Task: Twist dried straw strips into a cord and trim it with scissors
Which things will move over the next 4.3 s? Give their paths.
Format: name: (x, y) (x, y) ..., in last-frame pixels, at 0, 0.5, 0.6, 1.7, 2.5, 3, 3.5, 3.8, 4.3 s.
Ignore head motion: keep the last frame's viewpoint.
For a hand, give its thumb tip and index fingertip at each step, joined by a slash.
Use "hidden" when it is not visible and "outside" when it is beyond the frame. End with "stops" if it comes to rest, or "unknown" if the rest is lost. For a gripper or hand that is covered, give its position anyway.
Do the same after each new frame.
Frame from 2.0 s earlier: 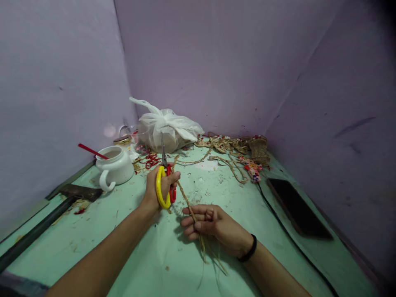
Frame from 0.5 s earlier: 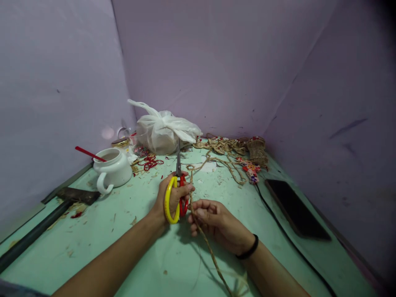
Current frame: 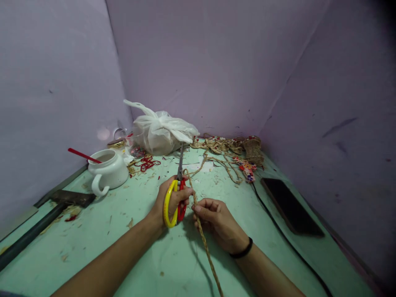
scissors with red and yellow handles: (179, 182) (180, 185) (183, 193) (185, 196) (176, 182) (183, 196) (183, 199) (182, 195) (169, 180)
twisted straw cord: (196, 210) (212, 195) (214, 196) (212, 200) (206, 192) (210, 202) (209, 204) (209, 202) (189, 219)
left hand: (195, 188)/(187, 179) (178, 195)/(187, 178) (175, 199)/(190, 183) (176, 200)/(189, 185) (169, 195)/(182, 180) (175, 198)/(187, 186) (175, 201)/(187, 190) (174, 203)/(187, 190) (182, 182)/(178, 179)
right hand: (193, 207)/(196, 211) (210, 196)/(208, 192) (210, 198)/(207, 189) (209, 208)/(201, 195) (209, 194)/(203, 193) (205, 204)/(197, 194) (206, 207)/(199, 196) (205, 201)/(202, 199) (192, 239)/(188, 230)

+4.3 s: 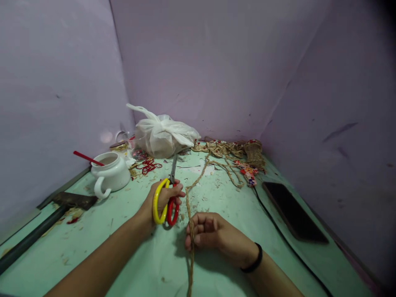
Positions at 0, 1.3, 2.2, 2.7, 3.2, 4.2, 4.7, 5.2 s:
scissors with red and yellow handles: (171, 183) (175, 179) (186, 201) (186, 202) (178, 189) (185, 199) (176, 191) (179, 190)
twisted straw cord: (190, 223) (195, 208) (212, 206) (211, 207) (207, 197) (209, 206) (207, 203) (208, 196)
left hand: (183, 185)/(179, 183) (191, 184)/(183, 177) (176, 204)/(191, 192) (177, 205)/(189, 198) (173, 198)/(188, 186) (178, 203)/(189, 192) (171, 203)/(183, 193) (171, 203)/(184, 186)
right hand: (193, 243)/(189, 234) (193, 214)/(186, 212) (208, 213)/(202, 202) (210, 215)/(202, 203) (209, 200)/(202, 197) (206, 205)/(214, 216) (205, 210)/(203, 202) (208, 198)/(201, 194)

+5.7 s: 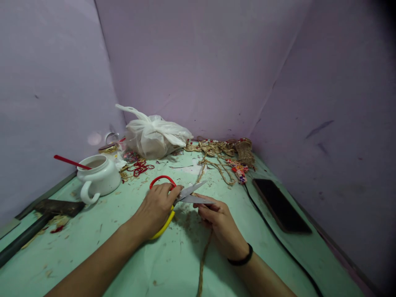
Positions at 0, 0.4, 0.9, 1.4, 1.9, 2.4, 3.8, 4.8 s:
scissors with red and yellow handles: (177, 199) (177, 198) (178, 199) (177, 200) (168, 188) (171, 192) (177, 198) (177, 196)
left hand: (170, 201)/(182, 190) (170, 201)/(182, 189) (169, 202)/(182, 189) (168, 205)/(180, 194) (160, 200)/(173, 185) (165, 199)/(178, 186) (168, 201)/(181, 192) (194, 202)/(189, 194)
right hand: (197, 208)/(190, 198) (198, 209)/(189, 197) (196, 208)/(189, 201) (196, 208)/(194, 208) (198, 199)/(193, 197) (198, 203)/(193, 191) (196, 209)/(193, 204) (189, 218)/(186, 190)

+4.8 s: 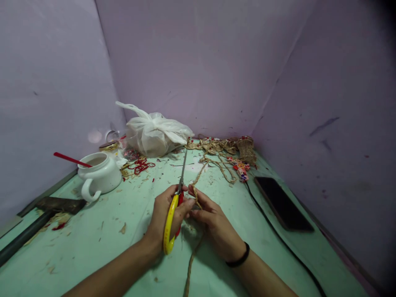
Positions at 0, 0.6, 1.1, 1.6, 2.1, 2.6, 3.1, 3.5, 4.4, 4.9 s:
scissors with red and yellow handles: (178, 194) (186, 210) (183, 199) (189, 203) (184, 199) (178, 190) (171, 151) (182, 157) (178, 201) (179, 201)
twisted straw cord: (196, 198) (205, 198) (197, 199) (203, 200) (194, 207) (196, 207) (194, 198) (189, 197) (199, 202) (200, 203)
left hand: (196, 200)/(191, 192) (200, 214)/(197, 208) (194, 207)/(192, 199) (201, 211)/(200, 207) (199, 203)/(196, 200) (190, 186)/(191, 198) (188, 157)/(181, 147) (186, 166)/(183, 158) (170, 203)/(180, 192) (173, 203)/(180, 194)
right hand: (191, 216)/(188, 188) (209, 180)/(209, 184) (206, 182)/(207, 187) unknown

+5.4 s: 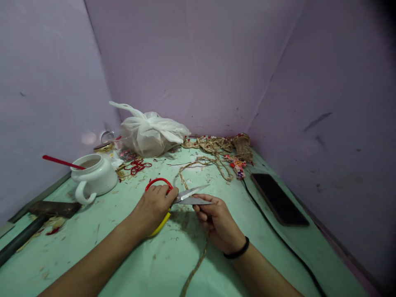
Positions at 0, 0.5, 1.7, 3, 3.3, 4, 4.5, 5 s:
scissors with red and yellow handles: (175, 200) (172, 199) (170, 199) (164, 192) (164, 195) (170, 180) (172, 184) (174, 199)
twisted straw cord: (197, 205) (197, 203) (198, 203) hidden (196, 194) (185, 210) (184, 209) (201, 194)
left hand: (167, 200)/(176, 195) (164, 202)/(174, 196) (164, 199)/(173, 194) (160, 195)/(170, 186) (165, 197)/(171, 189) (183, 185)/(178, 177) (185, 187)/(181, 182) (163, 208)/(176, 191)
right hand: (195, 207)/(192, 198) (195, 199)/(194, 201) (197, 205)/(191, 195) unknown

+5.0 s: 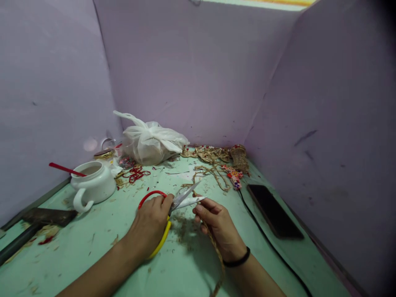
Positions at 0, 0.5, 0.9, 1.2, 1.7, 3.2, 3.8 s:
scissors with red and yellow handles: (171, 209) (172, 211) (166, 206) (166, 193) hidden (174, 211) (167, 202)
twisted straw cord: (199, 204) (201, 204) (200, 203) (190, 211) (180, 214) (197, 213) (195, 201)
left hand: (160, 217)/(173, 201) (162, 218)/(172, 204) (168, 208)/(171, 207) (175, 188)/(177, 193) unknown
right hand: (194, 206)/(192, 202) (195, 205)/(194, 196) (196, 206)/(195, 198) (188, 217)/(186, 208) (180, 227)/(180, 222) (193, 210)/(191, 206) (195, 204)/(192, 200)

